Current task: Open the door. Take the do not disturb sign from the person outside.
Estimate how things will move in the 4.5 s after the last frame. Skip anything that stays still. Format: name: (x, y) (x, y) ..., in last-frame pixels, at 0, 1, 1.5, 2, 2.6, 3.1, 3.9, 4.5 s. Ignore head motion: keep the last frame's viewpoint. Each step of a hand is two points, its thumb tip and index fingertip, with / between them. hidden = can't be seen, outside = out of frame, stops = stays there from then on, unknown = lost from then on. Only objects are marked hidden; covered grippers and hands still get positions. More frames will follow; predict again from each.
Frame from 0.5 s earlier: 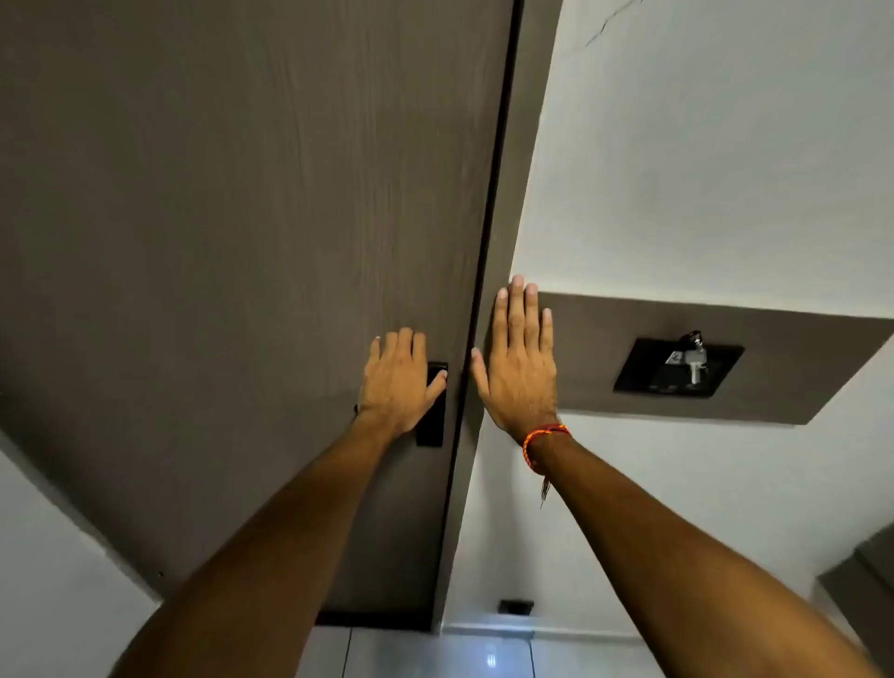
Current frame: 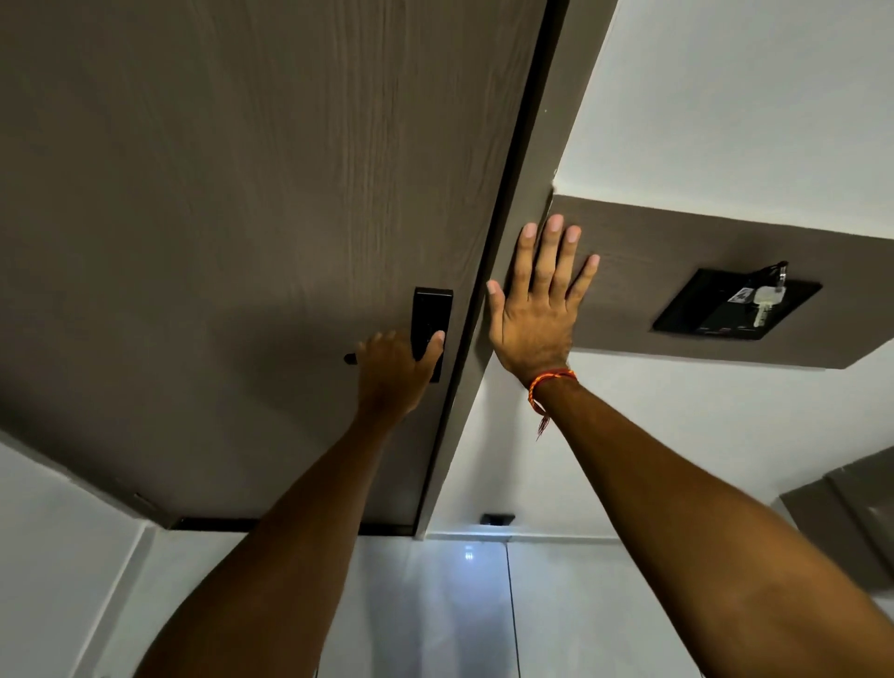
brown wooden door with black handle: (272, 273) (249, 311) (245, 343) (212, 394) (186, 422) (198, 443) (415, 576) (415, 576)
white do not disturb sign: hidden hidden (871, 594) (871, 594) (871, 594) (579, 568) (684, 568) outside
left hand: (437, 336)/(419, 369) (432, 373)/(414, 417) (432, 440)/(395, 466) (420, 519)/(350, 503) (436, 564)/(336, 559) (426, 561)/(327, 552) (577, 543)/(508, 496) (857, 531)/(857, 532)
right hand: (498, 274)/(545, 224) (500, 276)/(537, 226) (503, 309)/(527, 236) (515, 336)/(539, 258) (447, 404)/(422, 349) (345, 407)/(323, 405) (529, 426)/(545, 438) (884, 544)/outside

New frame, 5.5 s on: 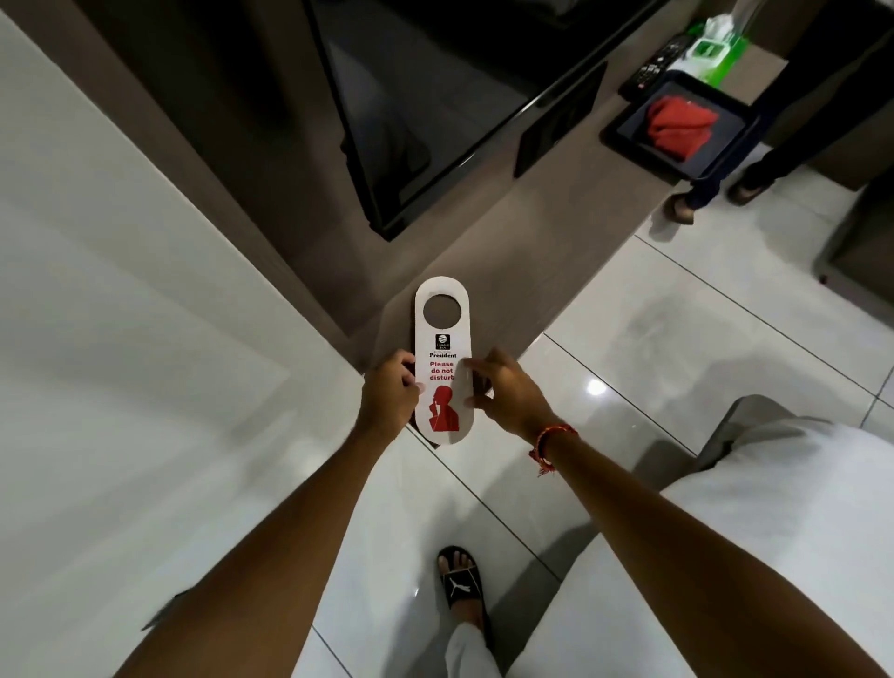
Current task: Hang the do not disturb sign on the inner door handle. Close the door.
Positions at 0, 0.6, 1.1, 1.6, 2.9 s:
white do not disturb sign: (443, 361) (437, 364) (392, 436) hidden hidden
left hand: (430, 385)/(418, 373) (416, 386)/(411, 348) (31, 628)/outside unknown
right hand: (472, 405)/(467, 367) (465, 393)/(465, 347) (67, 612)/(34, 566) unknown

